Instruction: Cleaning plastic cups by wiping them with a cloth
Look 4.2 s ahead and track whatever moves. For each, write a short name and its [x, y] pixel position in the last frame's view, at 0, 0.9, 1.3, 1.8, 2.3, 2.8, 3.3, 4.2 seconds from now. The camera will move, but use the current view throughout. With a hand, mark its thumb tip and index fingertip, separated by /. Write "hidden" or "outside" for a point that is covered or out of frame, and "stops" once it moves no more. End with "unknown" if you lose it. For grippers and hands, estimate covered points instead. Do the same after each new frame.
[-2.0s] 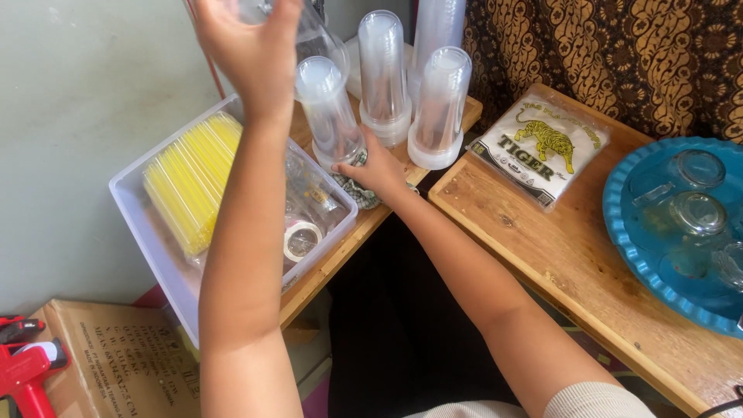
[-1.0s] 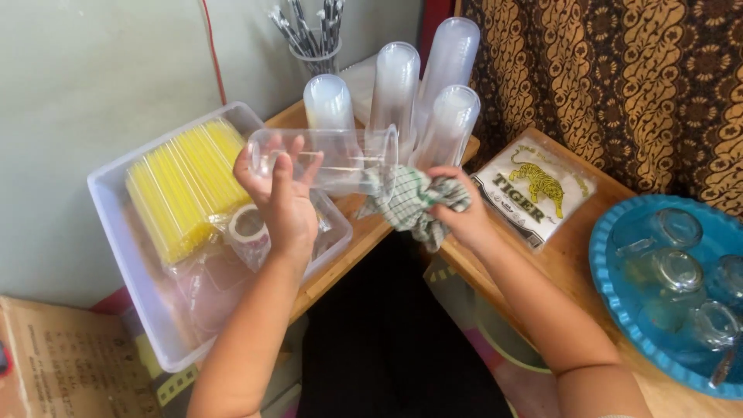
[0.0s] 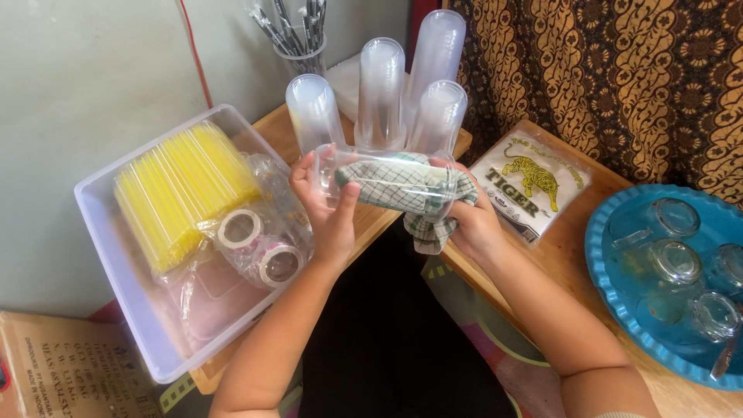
clear plastic cup: [385, 181] [404, 200] [403, 208] [404, 209] [390, 214] [402, 217] [394, 218] [411, 198]
green checkered cloth: [409, 193] [398, 200] [378, 198] [379, 199] [367, 205] [372, 202] [363, 203] [387, 177]
left hand: [356, 182]/[310, 156] [385, 202]/[330, 169] [378, 202]/[339, 169] [387, 206]/[346, 169] [377, 207]/[331, 171] [395, 221]/[343, 182] [387, 213]/[338, 174] [381, 198]/[349, 159]
right hand: [439, 213]/[435, 159] [430, 219]/[425, 208] [396, 233]/[394, 232] [397, 234]/[391, 212] [400, 220]/[403, 183] [392, 235]/[380, 204] [391, 234]/[378, 216] [401, 219]/[387, 194]

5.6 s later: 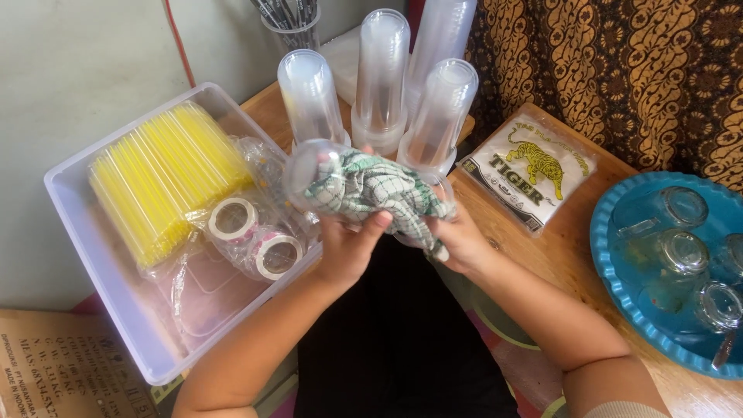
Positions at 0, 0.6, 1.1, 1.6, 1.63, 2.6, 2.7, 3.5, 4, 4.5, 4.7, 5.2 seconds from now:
clear plastic cup: [362, 188] [345, 197] [385, 237] [361, 215] [359, 213] [334, 185] [336, 189] [356, 196] [363, 185] [370, 187] [378, 193] [390, 201]
green checkered cloth: [381, 195] [397, 191] [415, 205] [397, 214] [395, 212] [419, 196] [419, 203] [397, 227] [415, 243] [473, 172] [430, 204] [427, 200]
left hand: [404, 209]/[345, 152] [382, 214]/[306, 172] [422, 248]/[359, 201] [406, 241]/[376, 176] [407, 236]/[380, 176] [327, 204]/[349, 168] [332, 206]/[348, 169] [413, 235]/[348, 168] [401, 244]/[356, 167] [403, 223]/[344, 164] [421, 242]/[361, 163] [412, 239]/[367, 169]
right hand: [408, 222]/[393, 172] [460, 185]/[425, 150] [420, 195]/[409, 174] [418, 207]/[419, 184] [417, 210]/[422, 183] [432, 200]/[457, 179] [426, 215]/[439, 196] [402, 258]/[393, 200] [432, 279]/[399, 245] [471, 206]/[470, 157] [430, 251]/[413, 182] [406, 228]/[417, 163]

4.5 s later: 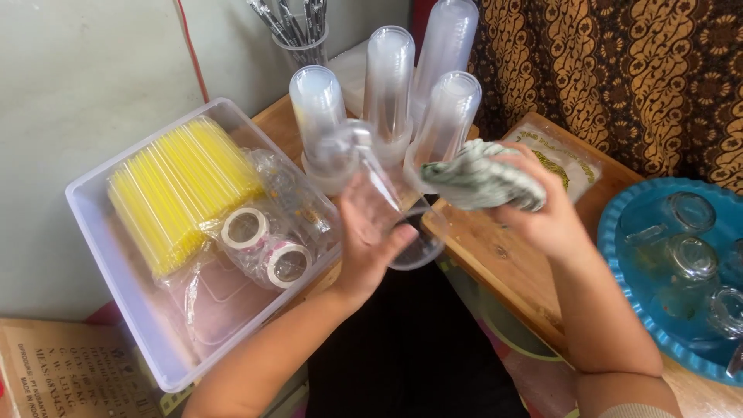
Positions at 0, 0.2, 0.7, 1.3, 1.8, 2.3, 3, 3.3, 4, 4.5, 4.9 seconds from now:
clear plastic cup: [381, 195] [389, 202] [399, 209] [407, 200] [408, 200] [409, 217] [406, 210] [400, 220] [398, 224] stops
green checkered cloth: [482, 180] [440, 211] [436, 208] [413, 246] [409, 245] [456, 191] [441, 192] [427, 210] [440, 210] stops
left hand: [414, 230]/[356, 174] [432, 249]/[372, 172] [422, 247]/[377, 179] [424, 247]/[397, 189] [423, 243]/[398, 191] [403, 251]/[414, 193] [383, 210]/[394, 193] [384, 209]/[392, 196] [388, 212]/[391, 197] [398, 213]/[397, 202] [403, 217]/[399, 202]
right hand: [480, 213]/[479, 166] [441, 257]/[423, 190] [416, 236]/[426, 172] [420, 275]/[403, 259] [407, 271]/[394, 244] [448, 205]/[463, 166] [435, 209]/[447, 176] [421, 231]/[433, 200] [432, 224]/[451, 195] stops

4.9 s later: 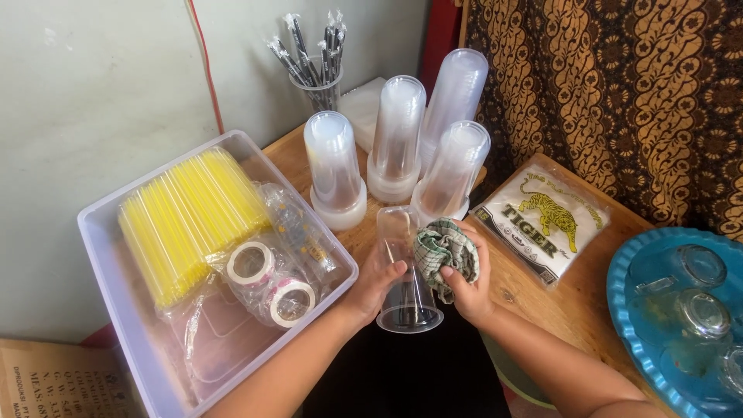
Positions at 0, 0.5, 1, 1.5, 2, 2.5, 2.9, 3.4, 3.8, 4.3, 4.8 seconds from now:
clear plastic cup: [405, 271] [414, 295] [413, 300] [420, 302] [410, 279] [410, 265] [418, 259] [415, 282] [406, 309] [399, 321] [396, 333]
green checkered cloth: [447, 255] [460, 248] [445, 261] [444, 255] [445, 252] [440, 266] [446, 258] [456, 259] [461, 259] [449, 279] [435, 316]
left hand: [408, 260]/[404, 241] [430, 300]/[415, 232] [437, 321]/[421, 247] [439, 343]/[444, 282] [433, 313]/[406, 249] [428, 276]/[412, 221] [425, 272]/[402, 223] [430, 293]/[418, 228] [417, 310]/[439, 255] [422, 312]/[447, 267] [428, 323]/[446, 282]
right hand: [443, 267]/[458, 237] [453, 259]/[470, 233] [439, 277]/[436, 243] [435, 262]/[438, 230] [440, 263]/[441, 232] [434, 283]/[446, 248] [440, 272]/[453, 240] [445, 277]/[459, 243] [454, 270]/[451, 234] [446, 303]/[437, 264] [438, 346]/[426, 308]

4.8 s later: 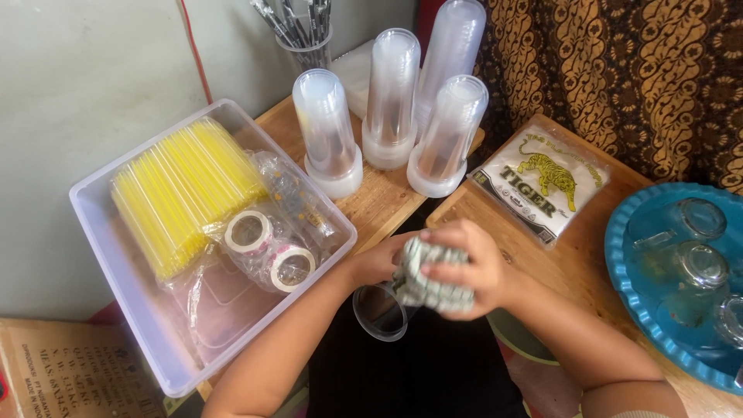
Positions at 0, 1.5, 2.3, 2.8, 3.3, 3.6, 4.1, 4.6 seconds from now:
clear plastic cup: [395, 296] [404, 291] [406, 246] [402, 246] [406, 246] [415, 246] stops
green checkered cloth: [433, 276] [440, 221] [439, 205] [421, 237] [434, 228] [448, 207] stops
left hand: [426, 285]/[444, 244] [432, 294]/[442, 283] [395, 217]/[410, 193] [390, 207]/[407, 193] [396, 212]/[406, 195] [395, 213]/[411, 194] [406, 223]/[408, 195] [420, 240]/[400, 198]
right hand: [436, 306]/[424, 268] [439, 230]/[439, 199] [437, 225]/[450, 180] [416, 265]/[411, 238] [429, 246]/[430, 218] [437, 229]/[446, 196] [441, 222]/[452, 182] [438, 225]/[444, 188]

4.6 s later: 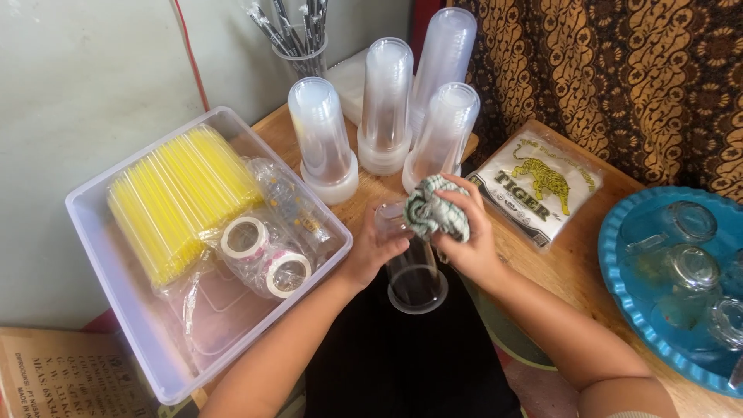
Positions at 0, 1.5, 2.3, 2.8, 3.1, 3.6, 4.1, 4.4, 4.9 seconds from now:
clear plastic cup: [409, 255] [453, 115] [442, 131] stops
green checkered cloth: [438, 210] [399, 249] [396, 227] [355, 209] [353, 213] [362, 224] stops
left hand: [413, 246]/[393, 205] [483, 119]/[439, 80] [339, 124]/[278, 76] [336, 124]/[300, 89] [336, 126]/[301, 89] [324, 130]/[304, 95] [346, 131]/[315, 98] [334, 137]/[312, 99] [344, 121]/[318, 92]
right hand: [430, 231]/[436, 195] [404, 266]/[389, 244] [398, 247]/[383, 210] [338, 208]/[360, 180] [328, 199]/[354, 150] [326, 210]/[349, 152] [330, 210]/[355, 159] [330, 212]/[347, 150] [327, 211]/[347, 155]

